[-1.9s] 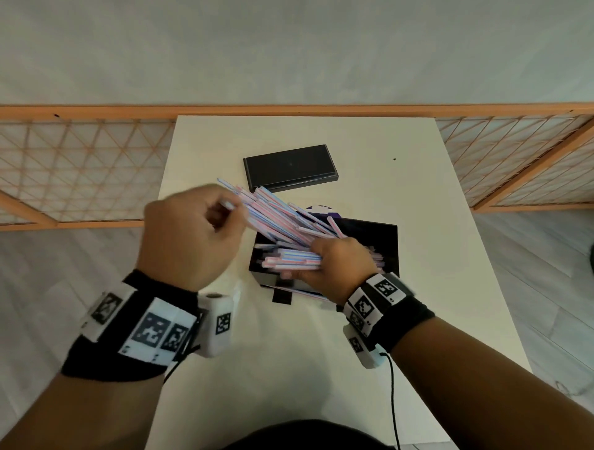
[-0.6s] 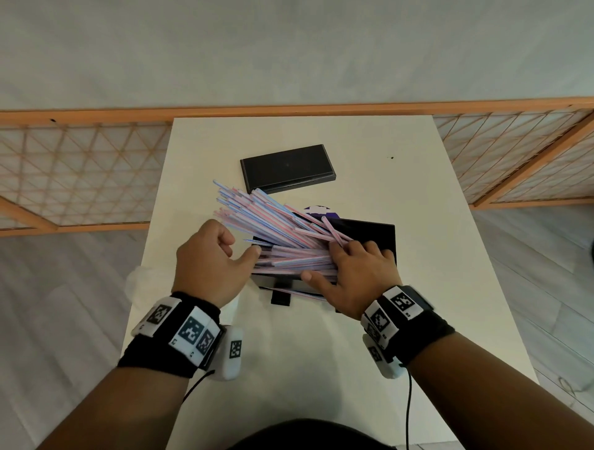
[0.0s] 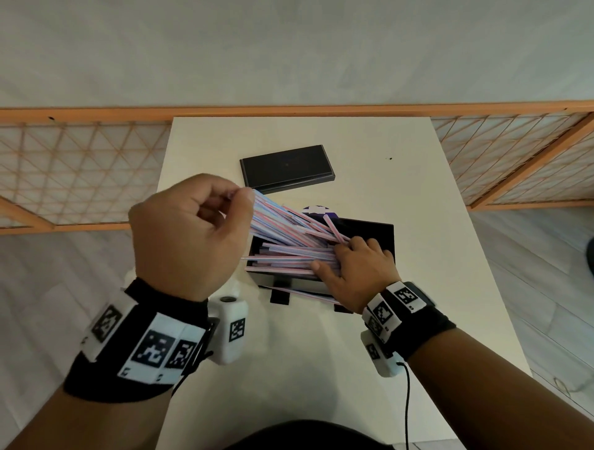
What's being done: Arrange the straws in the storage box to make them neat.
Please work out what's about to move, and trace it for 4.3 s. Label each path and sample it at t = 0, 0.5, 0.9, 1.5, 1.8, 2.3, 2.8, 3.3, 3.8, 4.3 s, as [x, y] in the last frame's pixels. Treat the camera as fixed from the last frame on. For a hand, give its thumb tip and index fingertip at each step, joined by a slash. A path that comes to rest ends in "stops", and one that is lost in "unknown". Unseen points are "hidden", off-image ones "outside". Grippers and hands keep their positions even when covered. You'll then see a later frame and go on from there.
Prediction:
bunch of pink and blue striped straws: [291, 241] [288, 237] [278, 225] [273, 221] [273, 221] [266, 220] [316, 236] [276, 216] [287, 235] [286, 236]
left hand: [241, 182]/[242, 194] [282, 255]/[283, 249] [329, 238]/[309, 225] [337, 215]/[319, 206] [329, 215]/[328, 216] [316, 213]/[317, 211] [340, 207]/[343, 195] [324, 237]/[306, 248] [232, 208]/[217, 230] [262, 228]/[264, 249]
right hand: [315, 262]/[337, 258] [319, 264]/[337, 257] [317, 267]/[337, 258] [319, 271]/[323, 232] [328, 262]/[326, 238] [331, 256]/[332, 236] [321, 225]/[335, 237] [292, 256]/[299, 255] [294, 272]/[322, 259] [303, 260]/[306, 256]

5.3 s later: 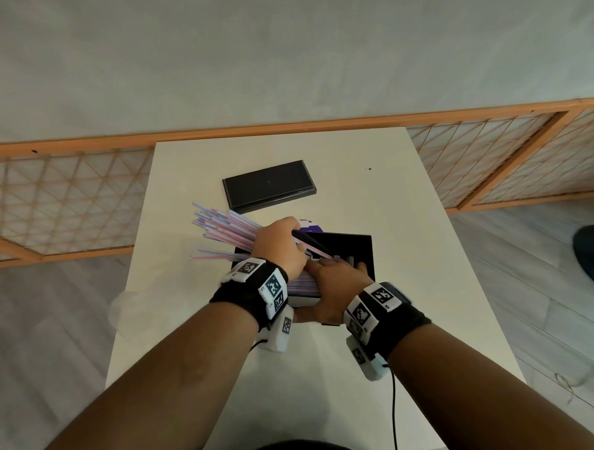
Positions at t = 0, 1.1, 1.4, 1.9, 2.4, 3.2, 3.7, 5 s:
bunch of pink and blue striped straws: [257, 240] [274, 255] [268, 253] [269, 256] [267, 256] [271, 257] [267, 255] [271, 258]
left hand: [298, 241]/[300, 229] [232, 272]/[240, 266] [222, 249]/[208, 269] [241, 237]/[239, 250] [228, 244]/[230, 257] [259, 217]/[259, 249] [247, 257]/[225, 257] [246, 244]/[249, 239]
right hand: [287, 317]/[297, 265] [283, 293]/[299, 265] [280, 295]/[299, 271] [279, 295]/[298, 270] [279, 293]/[300, 264] [275, 271]/[296, 269] [285, 289]/[296, 284] [338, 279]/[335, 282]

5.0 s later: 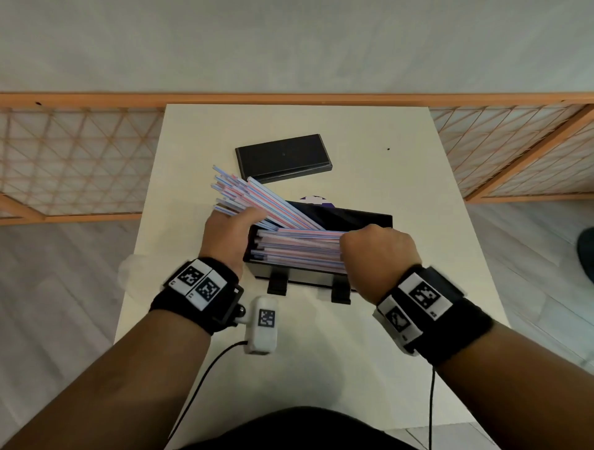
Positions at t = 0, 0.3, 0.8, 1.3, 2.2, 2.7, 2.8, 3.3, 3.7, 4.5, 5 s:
bunch of pink and blue striped straws: [290, 229] [291, 224] [292, 191] [285, 190] [307, 237] [319, 241] [321, 241] [316, 238] [312, 239] [313, 254] [315, 254]
left hand: [264, 214]/[267, 209] [290, 201]/[272, 189] [318, 188]/[308, 177] [300, 179]/[287, 162] [267, 172]/[271, 195] [291, 249]/[300, 245] [290, 251]/[304, 249] [306, 276]/[303, 269] [304, 285]/[307, 229] [312, 295]/[307, 241] [310, 294]/[307, 248]
right hand: [357, 256]/[354, 258] [320, 246]/[333, 230] [297, 215]/[304, 184] [300, 216]/[294, 184] [304, 250]/[320, 223] [346, 240]/[336, 231] [350, 238]/[335, 233] [308, 270]/[328, 257] [308, 287]/[311, 242] [307, 295]/[312, 246] [304, 293]/[316, 239]

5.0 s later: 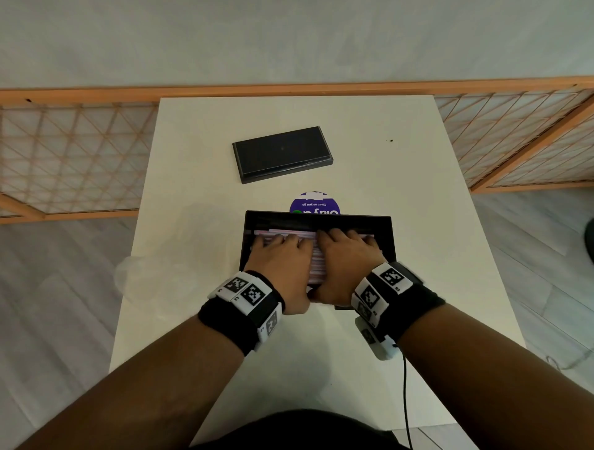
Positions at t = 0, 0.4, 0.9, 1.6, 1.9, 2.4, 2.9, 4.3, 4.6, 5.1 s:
left hand: [312, 295]/[308, 248] [315, 299]/[309, 252] [316, 302]/[310, 251] [316, 301]/[312, 247] [318, 303]/[311, 252] [319, 302]/[309, 254] [311, 299]/[307, 260] [302, 299]/[302, 271] [303, 300]/[305, 275] [306, 299]/[309, 270]
right hand: [305, 296]/[316, 238] [315, 300]/[316, 252] [314, 298]/[312, 257] [314, 302]/[309, 256] [318, 298]/[312, 260] [315, 298]/[312, 254] [316, 300]/[313, 252] [320, 302]/[323, 277] stops

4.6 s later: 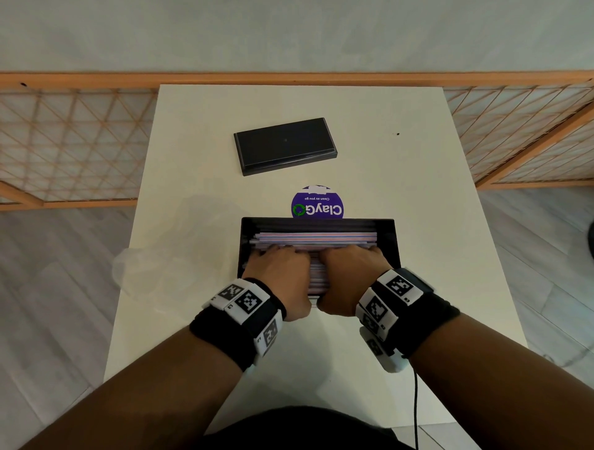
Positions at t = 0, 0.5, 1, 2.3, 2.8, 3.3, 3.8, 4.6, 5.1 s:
left hand: [304, 297]/[306, 272] [307, 296]/[310, 267] [307, 299]/[308, 270] [305, 298]/[300, 271] [313, 299]/[320, 267] [299, 293]/[301, 269] [301, 297]/[298, 280] [301, 299]/[300, 272] [302, 298]/[308, 277]
right hand: [321, 297]/[320, 270] [321, 300]/[324, 270] [321, 297]/[328, 275] [329, 301]/[338, 283] [323, 300]/[324, 279] [324, 296]/[331, 280] [326, 296]/[333, 287] [324, 299]/[329, 281] [325, 298]/[326, 282]

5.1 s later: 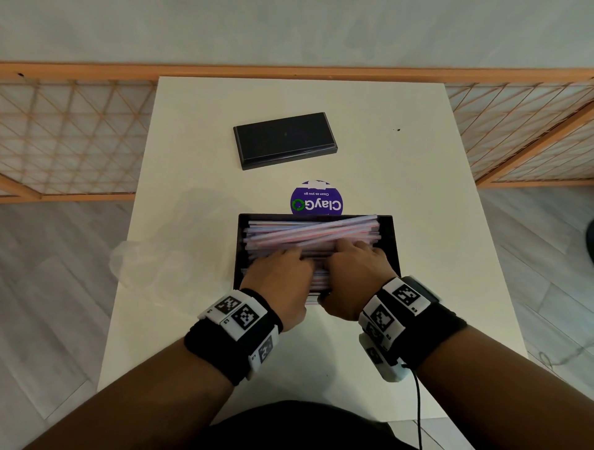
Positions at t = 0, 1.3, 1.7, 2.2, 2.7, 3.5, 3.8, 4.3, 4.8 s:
left hand: [300, 292]/[306, 272] [296, 295]/[306, 278] [305, 294]/[303, 272] [296, 290]/[295, 279] [296, 289]/[293, 278] [298, 293]/[299, 285] [287, 293]/[286, 297] [297, 305]/[298, 292] [295, 292]/[290, 290]
right hand: [323, 292]/[324, 276] [326, 297]/[317, 282] [329, 292]/[335, 286] [326, 293]/[333, 283] [325, 292]/[334, 285] [330, 294]/[329, 287] [334, 292]/[340, 293] [334, 302]/[340, 289] [337, 297]/[332, 294]

